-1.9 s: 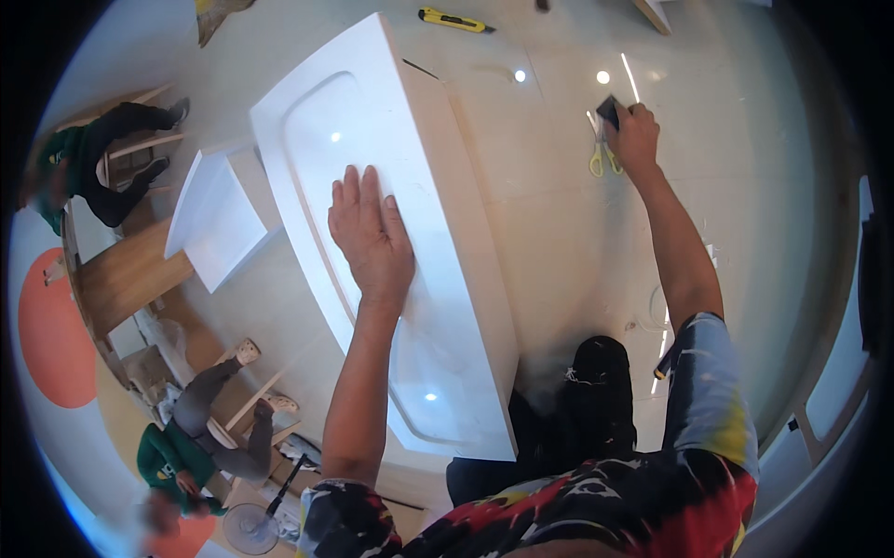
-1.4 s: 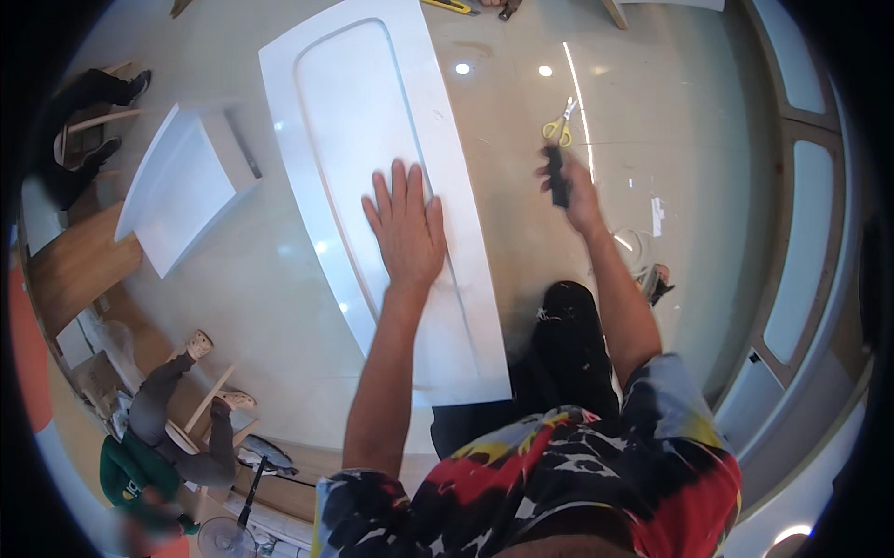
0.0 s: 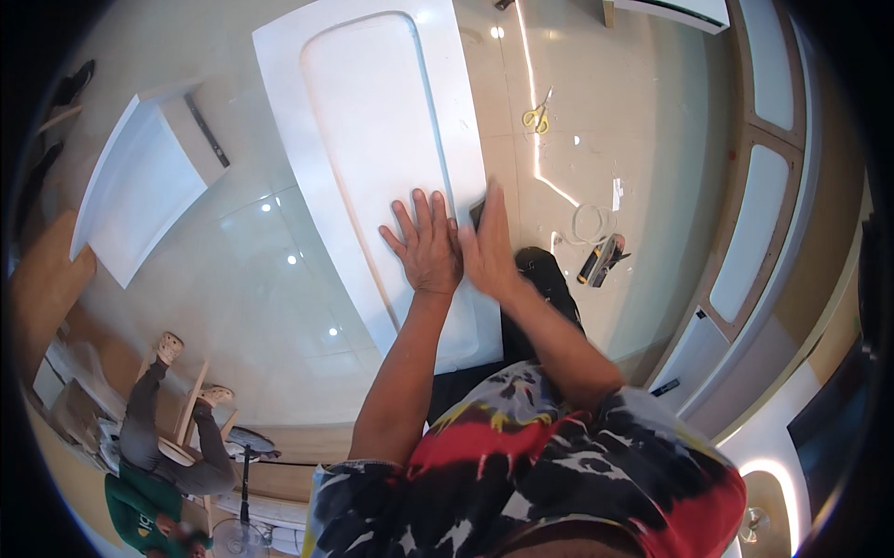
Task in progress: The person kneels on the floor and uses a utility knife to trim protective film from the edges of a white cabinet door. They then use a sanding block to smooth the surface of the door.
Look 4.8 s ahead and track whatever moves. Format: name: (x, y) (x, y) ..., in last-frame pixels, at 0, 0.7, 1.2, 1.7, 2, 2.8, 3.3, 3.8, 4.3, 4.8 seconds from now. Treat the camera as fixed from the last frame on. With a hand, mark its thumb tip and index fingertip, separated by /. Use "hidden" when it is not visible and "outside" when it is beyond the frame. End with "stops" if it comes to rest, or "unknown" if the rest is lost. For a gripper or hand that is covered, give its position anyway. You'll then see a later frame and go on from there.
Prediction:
white drawer with grooved door front: (388, 181) (392, 181) (386, 171) (381, 170) (368, 163) (362, 163) (374, 169) (407, 242) (406, 255) (402, 231)
black sanding block: (479, 215) (444, 28) outside outside (397, 15) (455, 179) (485, 288) (492, 346) (476, 347) (483, 347)
left hand: (451, 226)/(436, 196) (445, 225)/(432, 194) (441, 229)/(427, 199) (430, 233)/(414, 202) (425, 234)/(405, 205) (430, 235)/(412, 204) (424, 233)/(406, 202) (427, 212)/(405, 183) (420, 190)/(402, 157) (405, 184)/(385, 158)
right hand: (461, 219)/(493, 178) (431, 46)/(461, 17) outside outside (404, 25)/outside (441, 192)/(471, 148) (461, 301)/(486, 258) (469, 348)/(489, 310) (464, 357)/(489, 317) (484, 355)/(488, 325)

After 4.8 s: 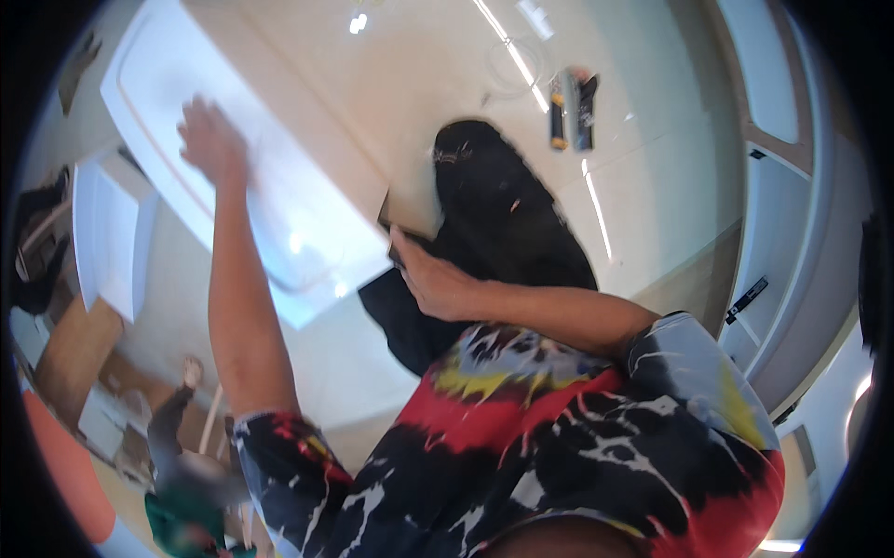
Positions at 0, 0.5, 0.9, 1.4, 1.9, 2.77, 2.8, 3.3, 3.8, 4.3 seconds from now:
white drawer with grooved door front: (251, 153) (244, 145) (242, 128) (245, 150) (230, 150) (227, 135) (227, 136) (220, 133) (227, 128) (229, 142)
black sanding block: (397, 255) (466, 1) stops
black and yellow utility knife: (557, 116) (553, 89) (565, 109) (457, 105) (315, 182) (279, 118) (278, 116) (262, 83) (281, 104) (301, 127)
left hand: (216, 108)/(197, 100) (346, 204)/(314, 191) (309, 145)/(274, 128) (211, 128)/(196, 139) (260, 171)/(242, 165) (290, 154)/(245, 150) (290, 153)/(246, 149) (268, 135)/(230, 134) (288, 145)/(246, 142) (267, 130)/(229, 130)
right hand: (406, 268)/(398, 224) (532, 108)/(549, 93) (553, 128)/(568, 118) (446, 129)/(441, 114) (302, 182)/(303, 146) outside outside (277, 73)/(268, 71) outside (308, 120)/(306, 116)

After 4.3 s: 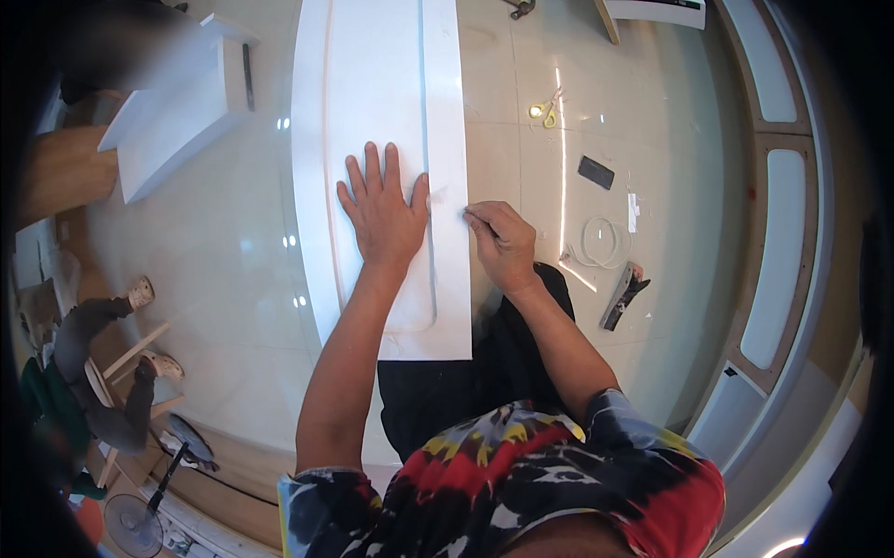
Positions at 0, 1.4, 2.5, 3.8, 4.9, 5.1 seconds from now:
white drawer with grooved door front: (381, 160) (383, 159) (389, 212) hidden (398, 194) (401, 190)
black and yellow utility knife: (474, 215) hidden (480, 140) hidden (532, 346) (510, 364)
right hand: (470, 207)/(471, 203) (456, 16)/(463, 16) (467, 143)/(472, 135) outside (547, 301)/(538, 306) (508, 321)/(502, 327)

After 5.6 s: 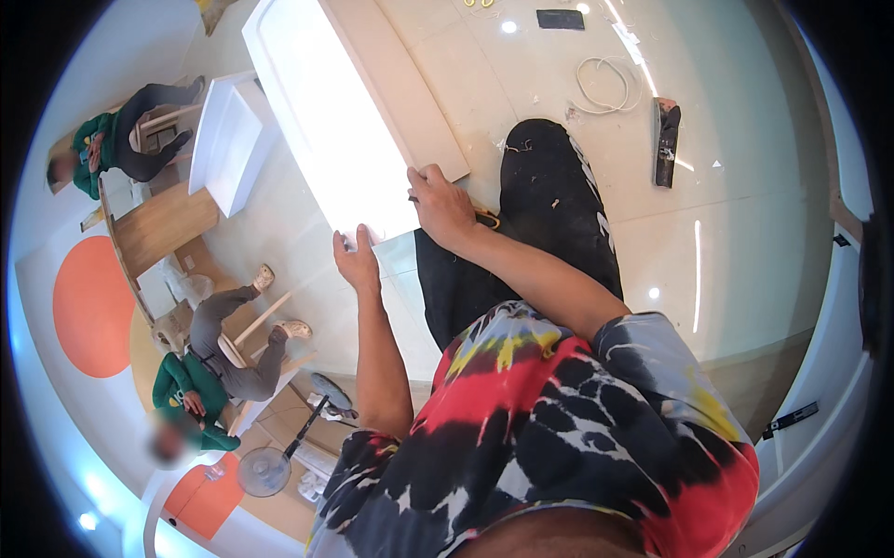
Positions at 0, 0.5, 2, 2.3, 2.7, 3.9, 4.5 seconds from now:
white drawer with grooved door front: (349, 112) (345, 109) (334, 112) (342, 90) (374, 49) (442, 103) (391, 95)
black and yellow utility knife: (478, 213) hidden (447, 243) (477, 187) (567, 73) (648, 179) (548, 8)
left hand: (361, 226)/(337, 233) (333, 209)/(326, 220) (368, 186)/(368, 183) (386, 180)/(386, 175) (489, 110)/(482, 114) (316, 166)/(307, 168) (362, 237)/(364, 257)
right hand: (412, 198)/(411, 175) (421, 201)/(423, 183) (430, 182)/(446, 164) (473, 126)/(479, 123) (551, 9)/(556, 17) (668, 121)/(674, 111) outside

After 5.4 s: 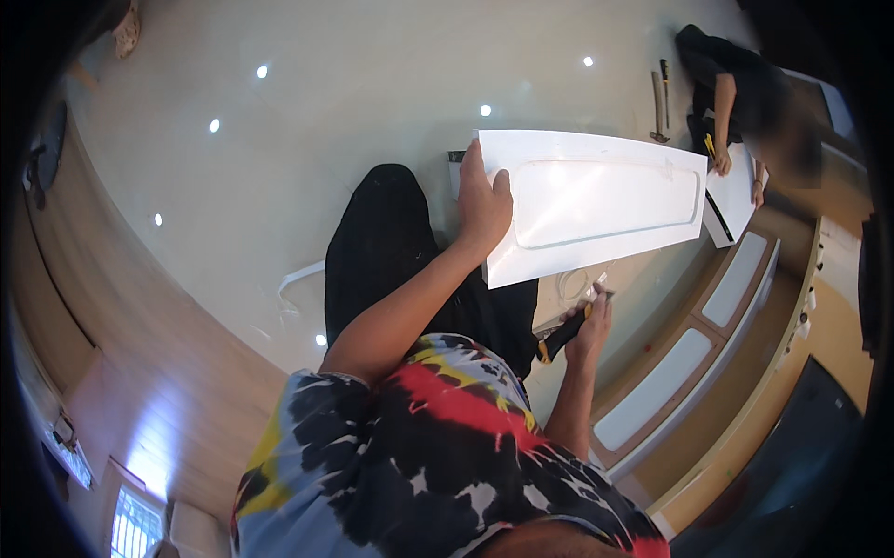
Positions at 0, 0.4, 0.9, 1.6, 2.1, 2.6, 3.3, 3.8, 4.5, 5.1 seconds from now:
white drawer with grooved door front: (594, 199) (582, 185) (588, 207) (570, 188) (572, 155) (518, 85) (474, 39) (465, 32) stops
black and yellow utility knife: (564, 331) (556, 284) (543, 288) (567, 256) (519, 232) (518, 232) (452, 54) (433, 55) (436, 59) (437, 64)
left hand: (501, 176)/(474, 144) (490, 231)/(474, 190) (527, 160)/(515, 122) (437, 228)/(412, 185) (427, 82)/(425, 46) (410, 73)/(398, 70) (424, 68)/(428, 74) (418, 65)/(422, 70) stops
right hand: (599, 297)/(592, 283) (587, 246)/(574, 238) (584, 255)/(578, 252) (598, 224)/(591, 229) (568, 203)/(558, 206) (531, 201)/(501, 212) (445, 53)/(449, 55) (429, 54)/(438, 56) (433, 62)/(436, 59) (435, 65)/(435, 60)

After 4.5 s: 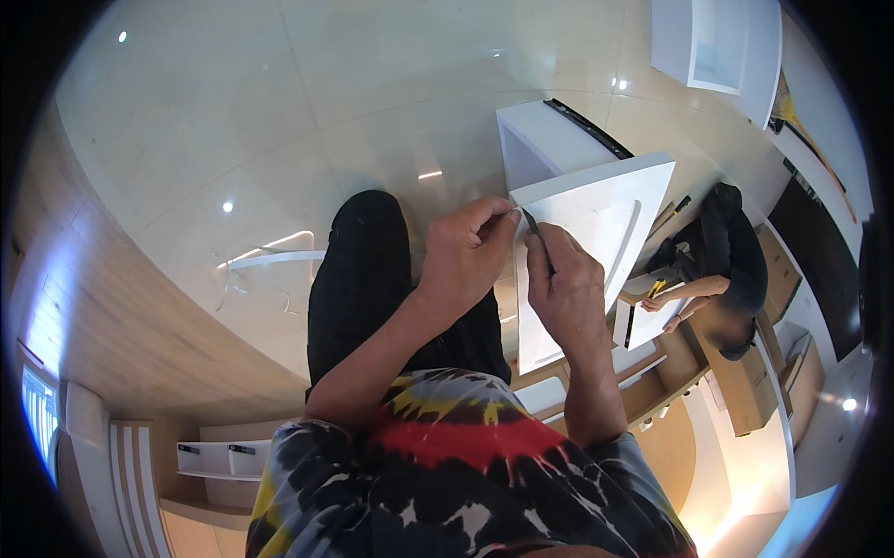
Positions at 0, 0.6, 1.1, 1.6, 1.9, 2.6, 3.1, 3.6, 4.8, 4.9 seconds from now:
white drawer with grooved door front: (580, 223) (583, 220) (584, 209) (580, 208) (577, 212) (589, 222) (590, 222) (588, 219) (587, 241) (586, 241)
black and yellow utility knife: (538, 239) (534, 240) (532, 247) (527, 246) (539, 235) (543, 228) (539, 223) (533, 216) (558, 236) (558, 236)
left hand: (513, 217)/(511, 214) (513, 219)/(511, 216) (510, 224)/(511, 220) (509, 226)/(509, 220) (513, 238)/(506, 215) (542, 293)/(524, 283) (541, 293)/(524, 280) (539, 291)/(524, 279) (512, 200)/(512, 199) (514, 199)/(513, 201)
right hand: (533, 241)/(538, 235) (532, 243)/(535, 231) (528, 251)/(533, 233) (526, 252)/(531, 233) (533, 248)/(539, 245) (537, 244)/(548, 251) (534, 239)/(547, 250) (528, 234)/(542, 242) (553, 241)/(555, 244) (551, 243)/(552, 243)

